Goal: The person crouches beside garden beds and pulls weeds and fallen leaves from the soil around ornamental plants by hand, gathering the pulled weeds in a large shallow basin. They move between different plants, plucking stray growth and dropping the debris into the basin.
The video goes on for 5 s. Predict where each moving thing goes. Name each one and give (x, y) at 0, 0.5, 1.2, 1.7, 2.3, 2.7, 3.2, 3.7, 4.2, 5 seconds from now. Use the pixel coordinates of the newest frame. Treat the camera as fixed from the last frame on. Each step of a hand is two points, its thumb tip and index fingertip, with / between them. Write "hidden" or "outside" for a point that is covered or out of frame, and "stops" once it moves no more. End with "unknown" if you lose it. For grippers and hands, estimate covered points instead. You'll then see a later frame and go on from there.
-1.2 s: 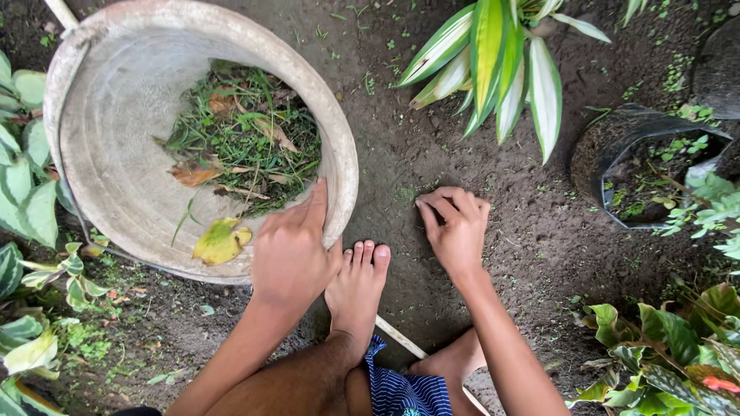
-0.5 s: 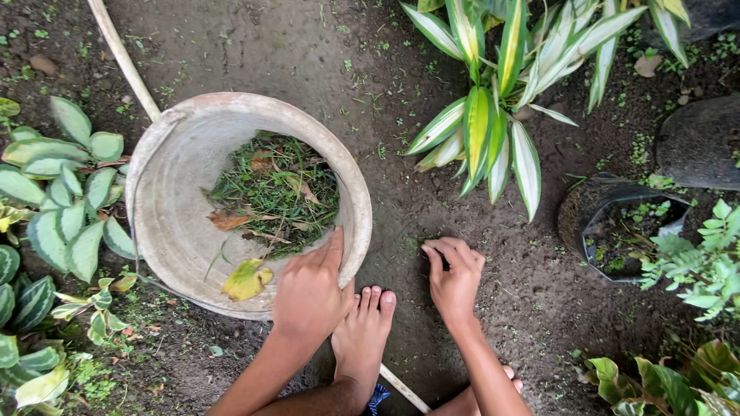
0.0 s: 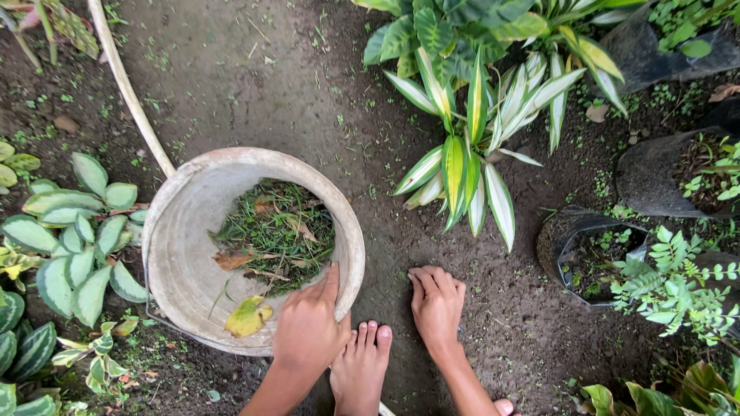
large off-white basin: (254, 251) (334, 280) (478, 369) (498, 404) (497, 409) (391, 347) (325, 296) (349, 278) (371, 260) (371, 260)
left hand: (342, 310)/(328, 263) (328, 319)/(321, 301) (312, 322)/(305, 292) (315, 320)/(306, 302) (318, 321)/(309, 294) (308, 317)/(296, 277) (288, 309)/(288, 267) unknown
right hand: (415, 278)/(414, 271) (332, 314)/(324, 294) (586, 318)/(561, 322) (590, 316)/(588, 327) (568, 280)/(578, 287) (529, 306)/(531, 310) (347, 373)/(336, 340) outside outside outside

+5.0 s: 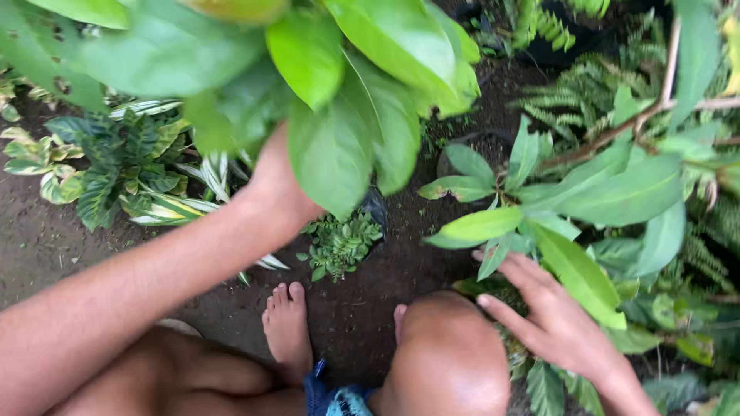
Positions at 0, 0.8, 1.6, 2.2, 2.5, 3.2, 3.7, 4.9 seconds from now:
small green weed with soil-covered roots: hidden hidden hidden hidden hidden hidden (405, 129) (298, 201)
left hand: (361, 163)/(359, 148) (308, 163)/(294, 95) (298, 161)/(284, 113) (298, 160)/(290, 99) (300, 156)/(289, 90) (304, 155)/(295, 78) (305, 141)/(305, 96) (311, 119)/(316, 94)
right hand: (484, 302)/(486, 254) (403, 147)/(404, 122) (385, 123)/(370, 93) (391, 101)/(392, 96) (405, 101)/(405, 95) (412, 121)/(403, 101) (416, 133)/(409, 125) (310, 208)/(302, 202)

